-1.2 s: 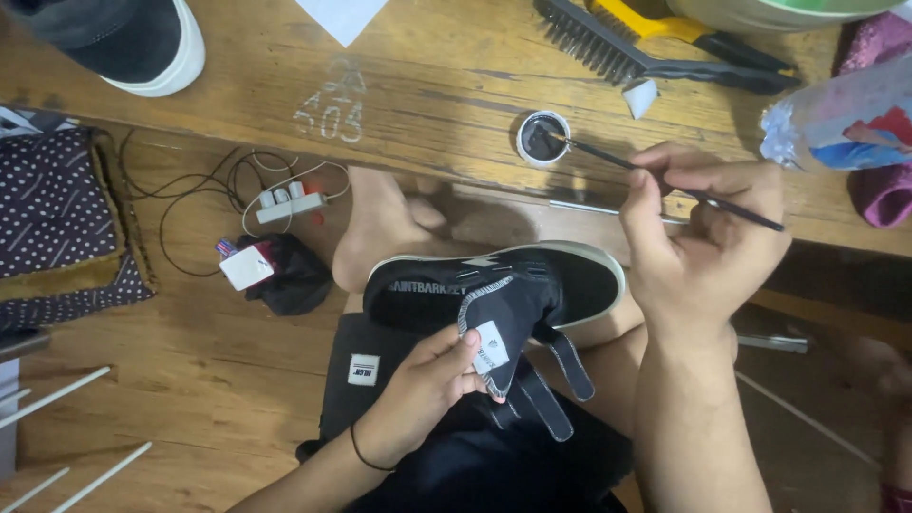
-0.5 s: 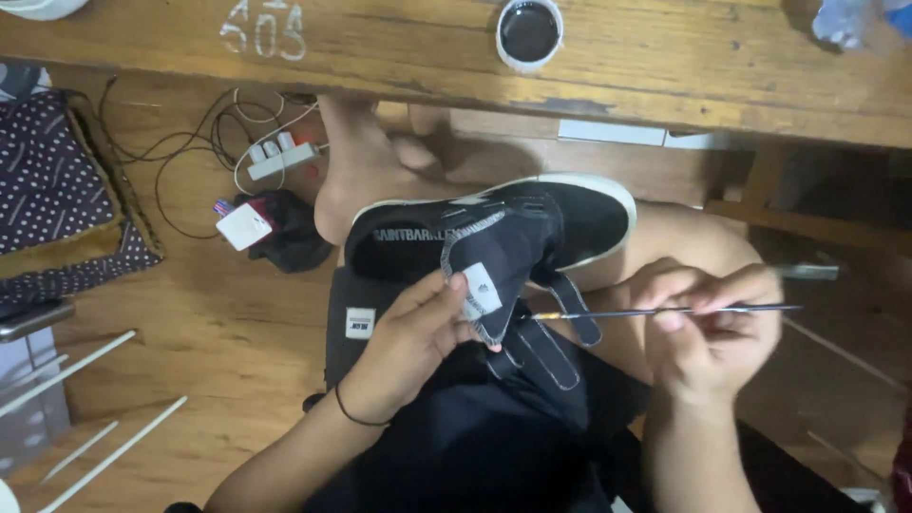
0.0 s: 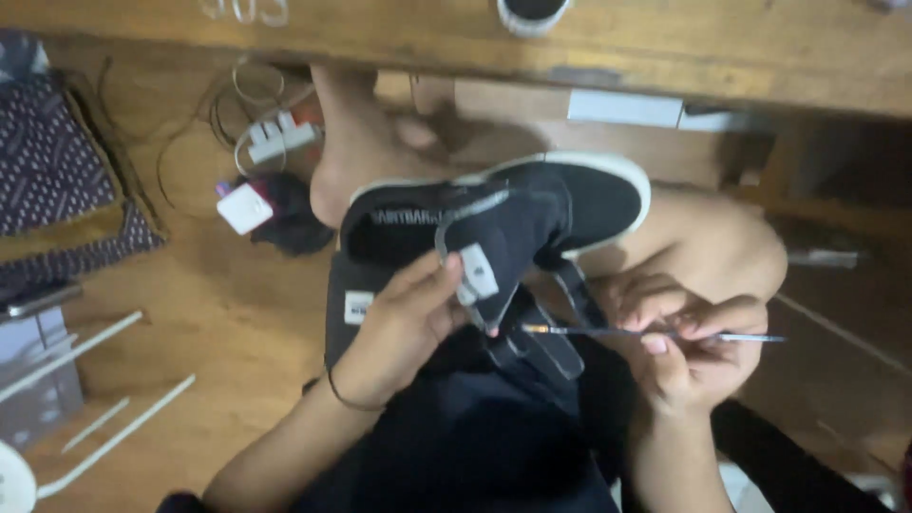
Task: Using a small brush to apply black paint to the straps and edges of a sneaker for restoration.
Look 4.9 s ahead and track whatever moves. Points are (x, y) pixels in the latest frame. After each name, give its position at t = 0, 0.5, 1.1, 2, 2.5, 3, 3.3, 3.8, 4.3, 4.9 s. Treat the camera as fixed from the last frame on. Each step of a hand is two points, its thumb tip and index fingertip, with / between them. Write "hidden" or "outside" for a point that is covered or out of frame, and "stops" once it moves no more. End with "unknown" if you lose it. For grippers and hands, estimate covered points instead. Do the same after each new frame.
thin black paintbrush: (650, 333) (637, 321) (624, 315) (618, 320) (625, 320) (625, 318) (627, 319) stops
left hand: (458, 260)/(477, 285) (453, 256)/(489, 264) (455, 257)/(492, 245) (453, 256)/(487, 256) (452, 257)/(486, 258) (450, 255)/(489, 253) (452, 257)/(484, 259) (454, 256)/(488, 269) (453, 254)/(491, 262) (454, 256)/(488, 269)
right hand: (651, 339)/(696, 332) (646, 326)/(682, 319) (633, 320)/(668, 314) (620, 324)/(656, 319) (630, 325)/(667, 319) (626, 323)/(661, 320) (627, 322)/(662, 319) (633, 323)/(669, 316) stops

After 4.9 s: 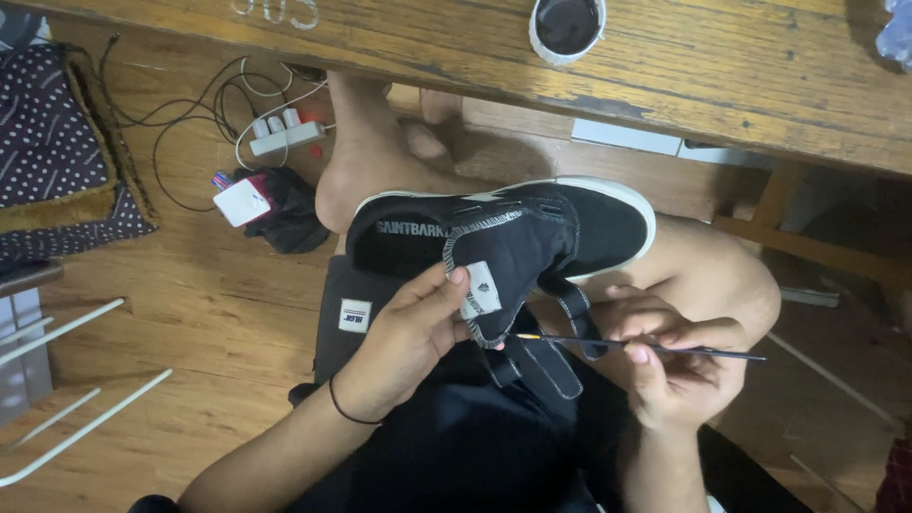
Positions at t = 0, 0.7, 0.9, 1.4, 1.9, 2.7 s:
thin black paintbrush: (636, 345) (642, 347) (635, 343) (635, 344) (634, 339) (675, 342)
left hand: (463, 273)/(495, 288) (461, 273)/(496, 289) (462, 271)/(498, 285) (462, 275)/(497, 291) (467, 280)/(502, 271) (471, 280)/(499, 292)
right hand: (636, 348)/(672, 345) (647, 348)/(684, 348) (635, 345)/(672, 345) (635, 347)/(672, 347) (639, 338)/(676, 340) (682, 351)/(723, 352)

